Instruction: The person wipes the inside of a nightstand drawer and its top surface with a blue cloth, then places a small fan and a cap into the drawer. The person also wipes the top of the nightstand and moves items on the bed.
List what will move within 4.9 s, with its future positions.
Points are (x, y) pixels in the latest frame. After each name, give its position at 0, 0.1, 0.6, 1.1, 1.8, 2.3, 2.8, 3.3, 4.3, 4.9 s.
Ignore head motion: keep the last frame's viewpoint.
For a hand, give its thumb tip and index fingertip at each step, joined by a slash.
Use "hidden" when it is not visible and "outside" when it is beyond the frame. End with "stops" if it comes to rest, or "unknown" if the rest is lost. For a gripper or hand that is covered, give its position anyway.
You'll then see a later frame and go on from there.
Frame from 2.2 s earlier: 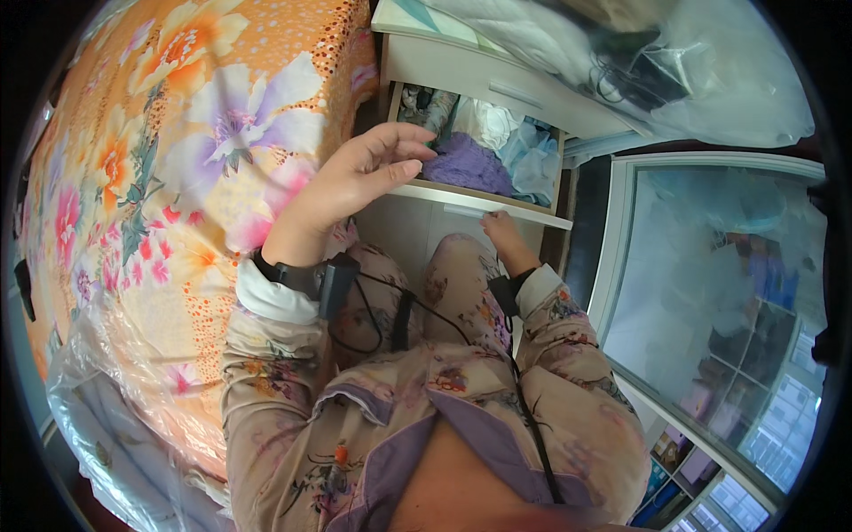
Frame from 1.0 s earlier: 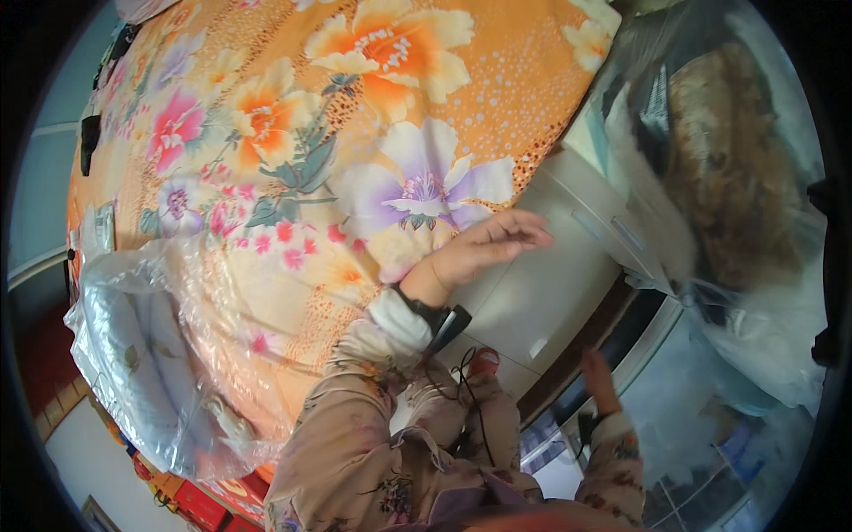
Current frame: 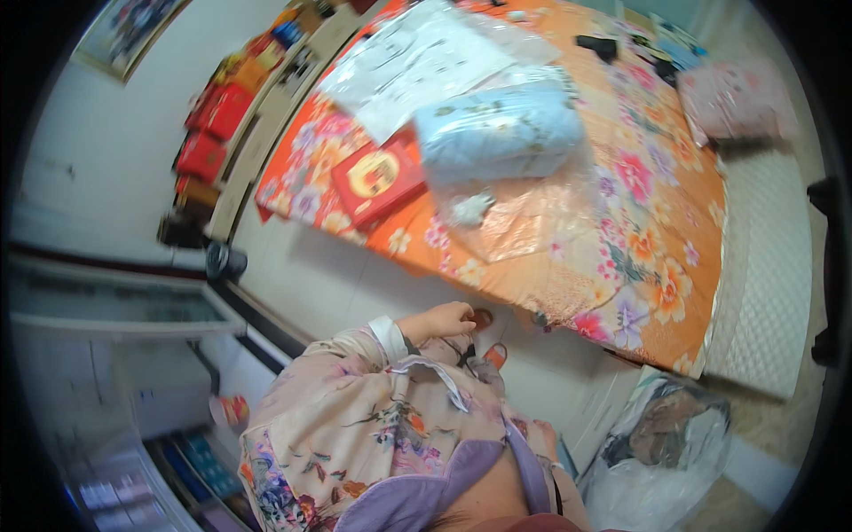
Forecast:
white drawer with silver handle, filled with clothes: (586, 415) (586, 415) (586, 415) (586, 415) (586, 415) (586, 415) (586, 415) (579, 406) (594, 395) (605, 385)
bundle of white knit gloves: (471, 209) (471, 209) (471, 209) (471, 209) (488, 223) (518, 331) (599, 338) (584, 331) (603, 370) hidden
left hand: (472, 327)/(469, 317) (448, 346)/(448, 336) (326, 350)/(324, 349) (303, 355)/(304, 356) (372, 272)/(374, 267) (515, 332)/(527, 323) (595, 333)/(610, 331) (592, 338)/(603, 333) (600, 328)/(618, 323) (593, 326)/(610, 321)
right hand: (530, 421)/(527, 422) (538, 415)/(537, 412) (455, 318)/(460, 322) (482, 240)/(480, 244) (492, 222)/(502, 224) (521, 336)/(520, 332) (568, 411)/(564, 406) (572, 417)/(573, 411) (598, 379)/(609, 375) (583, 374)/(589, 375)

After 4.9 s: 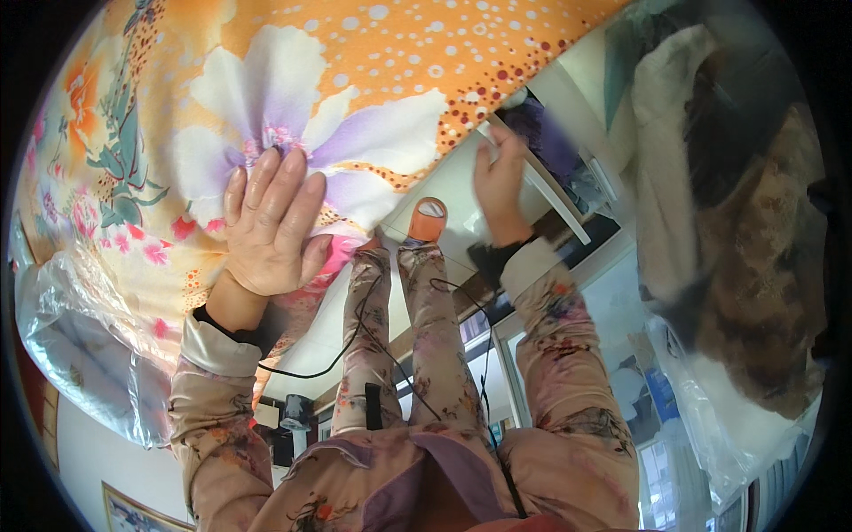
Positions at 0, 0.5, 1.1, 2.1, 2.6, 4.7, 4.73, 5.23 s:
white drawer with silver handle, filled with clothes: (535, 149) (550, 145) (570, 191) hidden hidden hidden hidden hidden
left hand: (322, 231)/(316, 171) (325, 228)/(324, 170) (380, 235)/(381, 184) (385, 442)/(392, 434) (334, 456)/(336, 449) (160, 419)/(161, 416) (162, 419)/(162, 415) (114, 397)/(118, 392)
right hand: (481, 149)/(492, 136) (514, 137)/(533, 128) (498, 324)/(500, 315) (313, 357)/(318, 350) (252, 445)/(249, 431) (131, 420)/(133, 417) (127, 418)/(129, 415) (83, 394)/(84, 390)

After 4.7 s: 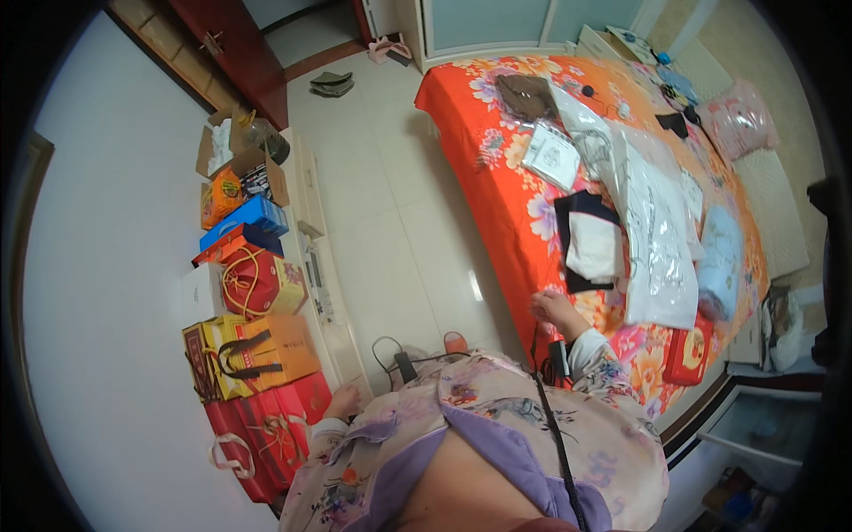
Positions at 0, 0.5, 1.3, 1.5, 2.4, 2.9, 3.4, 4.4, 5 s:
black and yellow BAD BOY cap: (674, 96) (674, 96) (674, 96) (674, 96) (674, 96) (674, 96) (674, 96) (676, 97) (664, 55)
left hand: (354, 384)/(355, 382) (312, 249)/(314, 258) (355, 52)/(365, 63) (370, 28)/(379, 38) outside/(498, 4) (545, 8)/(545, 14) (581, 15)/(578, 19) (612, 30)/(609, 32) (648, 54)/(653, 61)
right hand: (535, 297)/(531, 300) (459, 167)/(457, 173) (436, 41)/(435, 47) (449, 43)/(447, 49) (528, 24)/(525, 29) (579, 37)/(576, 41) (618, 43)/(615, 46) (665, 105)/(663, 108) (659, 61)/(657, 63)

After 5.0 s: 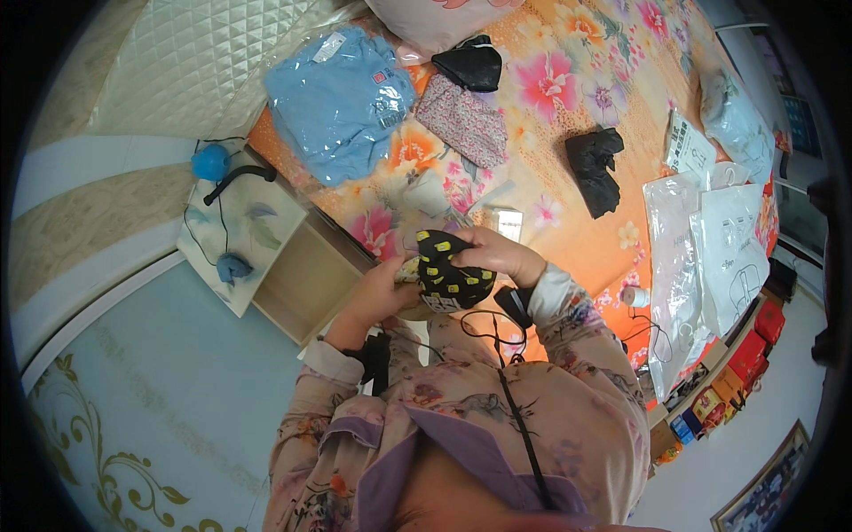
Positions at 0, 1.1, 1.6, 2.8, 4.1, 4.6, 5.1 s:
black and yellow BAD BOY cap: (450, 270) (385, 297) (393, 282) (416, 240) (448, 143) stops
pink floral fabric cap: (463, 120) (465, 72) (486, 151) (485, 147) (485, 147) (485, 147) hidden
black face mask: (470, 64) (436, 77) hidden hidden hidden hidden hidden
blue cleaning cloth: (233, 269) (233, 269) (233, 269) (233, 269) (251, 261) (308, 281) (304, 281)
left hand: (414, 286)/(408, 251) (357, 317)/(356, 301) (360, 297)/(361, 280) (379, 293)/(377, 277) (341, 339)/(328, 341) (354, 330)/(344, 330) (348, 317)/(336, 314)
right hand: (455, 259)/(442, 254) (459, 82)/(471, 73) (528, 153)/(555, 141) (458, 221)/(455, 203) (256, 258)/(252, 249) (301, 265)/(293, 251) (312, 289)/(285, 282)

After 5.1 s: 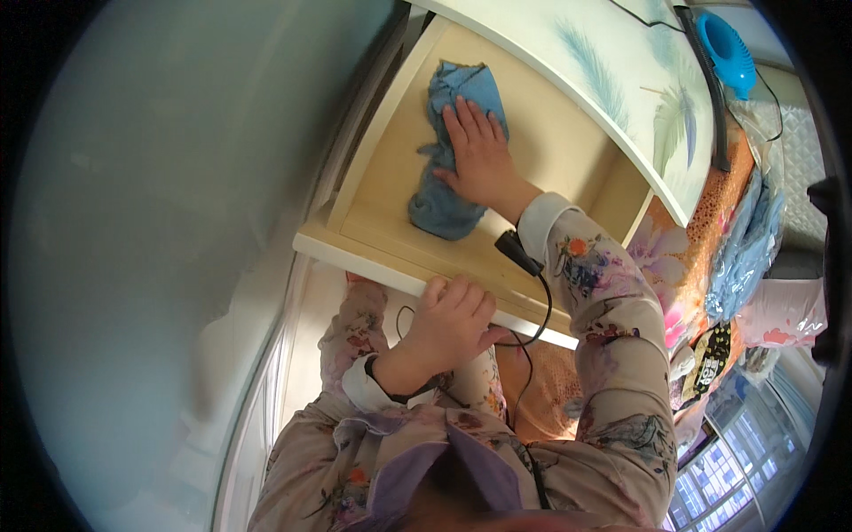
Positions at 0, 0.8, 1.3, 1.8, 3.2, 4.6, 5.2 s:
blue cleaning cloth: (457, 149) (557, 171) (526, 163) (433, 163) (453, 124) (483, 64) (525, 107)
empty wooden drawer with white front: (486, 193) (478, 180) (468, 183) (464, 192) (468, 182) (456, 187) (461, 184)
left hand: (498, 327)/(490, 297) (485, 336)/(481, 314) (481, 340)/(480, 317) (479, 343)/(482, 320) (481, 343)/(481, 326) stops
right hand: (438, 168)/(450, 105) (571, 182)/(598, 161) (501, 132)/(509, 95) (410, 189)/(388, 162) (444, 82)/(441, 51) (528, 77)/(531, 76) (539, 104)/(564, 94)

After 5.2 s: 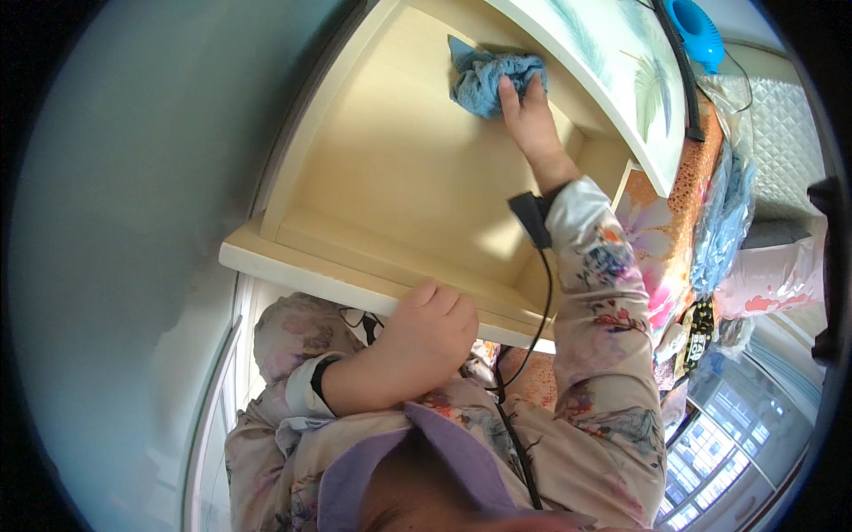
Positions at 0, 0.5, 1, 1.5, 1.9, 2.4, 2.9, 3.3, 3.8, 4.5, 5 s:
blue cleaning cloth: (493, 78) (431, 106) (424, 120) (424, 120) (424, 120) (448, 97) (539, 194) (483, 258) (345, 193) (409, 157) (372, 179)
empty wooden drawer with white front: (426, 160) (425, 167) (425, 172) (427, 171) (425, 169) (432, 174) (439, 181) (435, 184) (439, 176) (433, 170) (428, 171)
right hand: (506, 79)/(530, 72) (474, 135)/(471, 132) (559, 90)/(569, 106) (557, 84)/(574, 92) (544, 82)/(559, 86) (449, 125)/(458, 87) (545, 210)/(549, 210) (492, 276)/(500, 274) (351, 202)/(346, 192) (393, 182)/(371, 147) (360, 211)/(327, 205)

